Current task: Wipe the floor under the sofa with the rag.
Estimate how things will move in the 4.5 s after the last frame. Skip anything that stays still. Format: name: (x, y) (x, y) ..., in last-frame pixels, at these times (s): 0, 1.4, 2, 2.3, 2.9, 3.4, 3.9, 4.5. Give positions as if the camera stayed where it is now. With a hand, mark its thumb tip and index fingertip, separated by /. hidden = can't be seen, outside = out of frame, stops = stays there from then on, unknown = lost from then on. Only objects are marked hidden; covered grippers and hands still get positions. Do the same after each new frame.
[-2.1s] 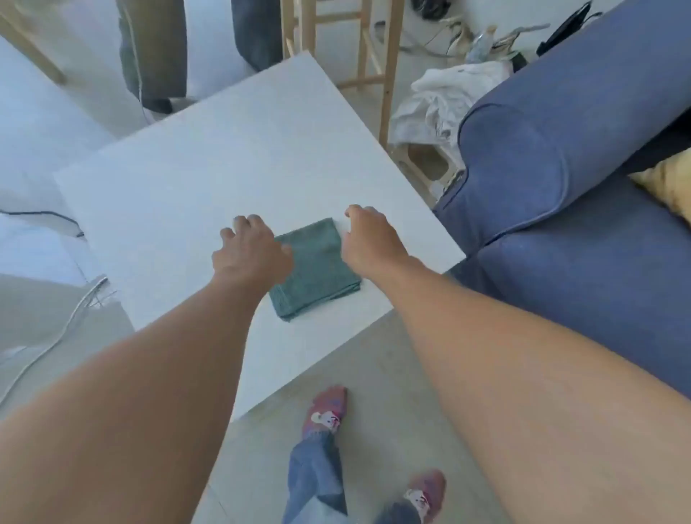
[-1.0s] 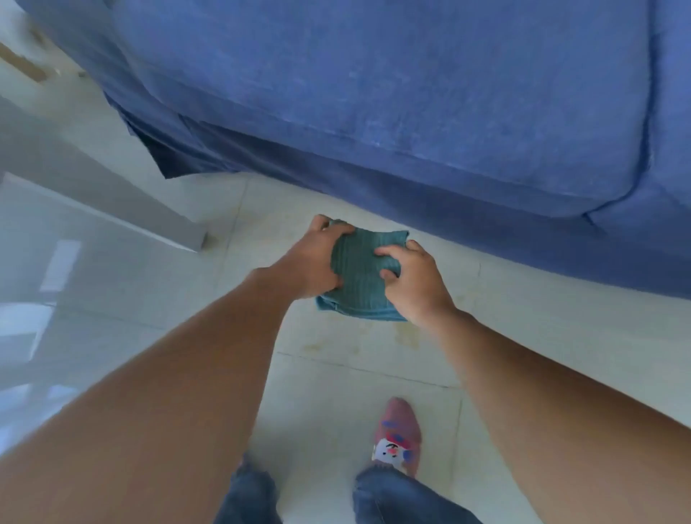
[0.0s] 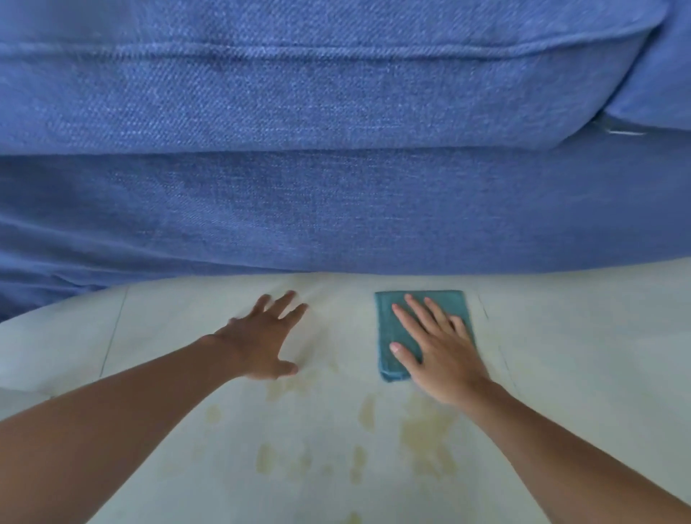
folded teal rag: (422, 334) (425, 439) (407, 426) (410, 435) (354, 484) outside (150, 523) (167, 412)
left hand: (296, 368)/(304, 300) (222, 502)/(261, 371) (215, 505)/(258, 372) (217, 504)/(260, 369) (215, 489)/(261, 365) (205, 441)/(235, 383) (139, 401)/(154, 351) (105, 421)/(111, 363)
right hand: (396, 345)/(397, 306) (384, 469)/(398, 405) (397, 413)/(385, 357) (376, 457)/(405, 400) (319, 480)/(343, 416) outside/(218, 518) outside/(125, 466) (134, 423)/(151, 366)

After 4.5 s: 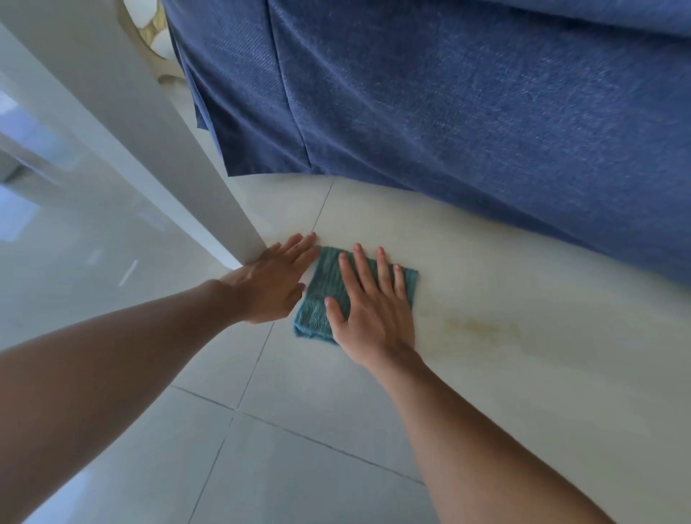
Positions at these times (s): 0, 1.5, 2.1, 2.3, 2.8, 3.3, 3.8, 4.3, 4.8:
folded teal rag: (356, 299) (457, 312) (652, 491) (672, 430) (406, 246) (363, 417) (635, 481) (424, 262) (375, 275)
left hand: (307, 285)/(319, 239) (350, 289)/(363, 256) (452, 307)/(467, 273) (421, 304)/(435, 271) (305, 309)/(311, 266) (326, 301)/(332, 255) (397, 328)/(407, 279) (330, 299)/(324, 247) (308, 290)/(309, 250)
right hand: (332, 296)/(348, 255) (435, 302)/(465, 272) (631, 467)/(684, 453) (655, 400)/outside (384, 242)/(403, 210) (334, 422)/(347, 361) (607, 456)/(653, 431) (401, 254)/(422, 221) (350, 275)/(363, 236)

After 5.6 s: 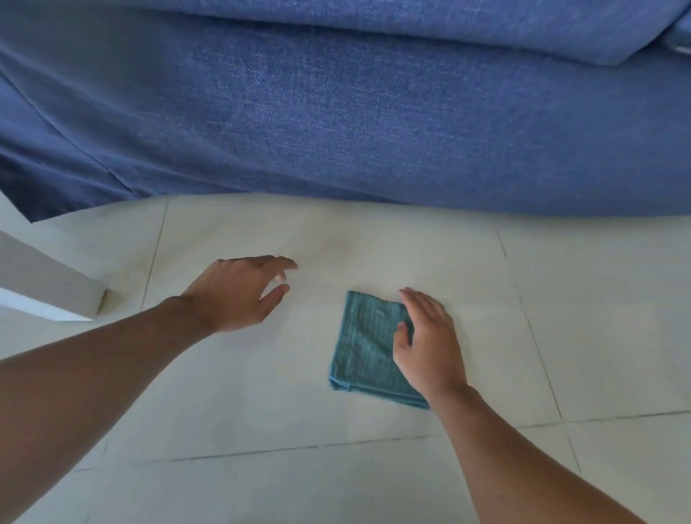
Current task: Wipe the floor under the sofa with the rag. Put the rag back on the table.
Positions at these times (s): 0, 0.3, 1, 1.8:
folded teal rag: (381, 350) (381, 349) (353, 323) hidden
left hand: (287, 284)/(298, 260) (349, 314)/(348, 274) (345, 293)/(360, 270) unknown
right hand: (402, 325)/(402, 294) (413, 328)/(415, 318) (384, 323)/(378, 303) unknown

